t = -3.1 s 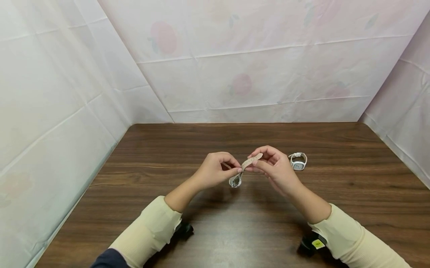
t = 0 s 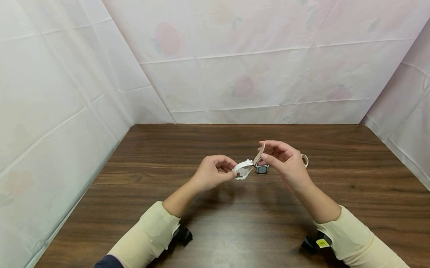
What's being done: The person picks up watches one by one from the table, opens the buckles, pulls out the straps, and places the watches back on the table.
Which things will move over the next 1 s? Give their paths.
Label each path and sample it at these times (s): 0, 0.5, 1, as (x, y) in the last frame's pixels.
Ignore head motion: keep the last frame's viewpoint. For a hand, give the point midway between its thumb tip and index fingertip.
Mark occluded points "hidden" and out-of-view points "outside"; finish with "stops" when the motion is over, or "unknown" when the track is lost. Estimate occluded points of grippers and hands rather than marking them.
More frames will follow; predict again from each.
right hand: (255, 150) (254, 154) (252, 160)

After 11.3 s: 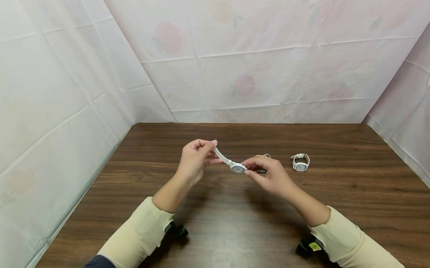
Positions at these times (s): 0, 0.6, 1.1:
left hand: (209, 144) (208, 146) (231, 168)

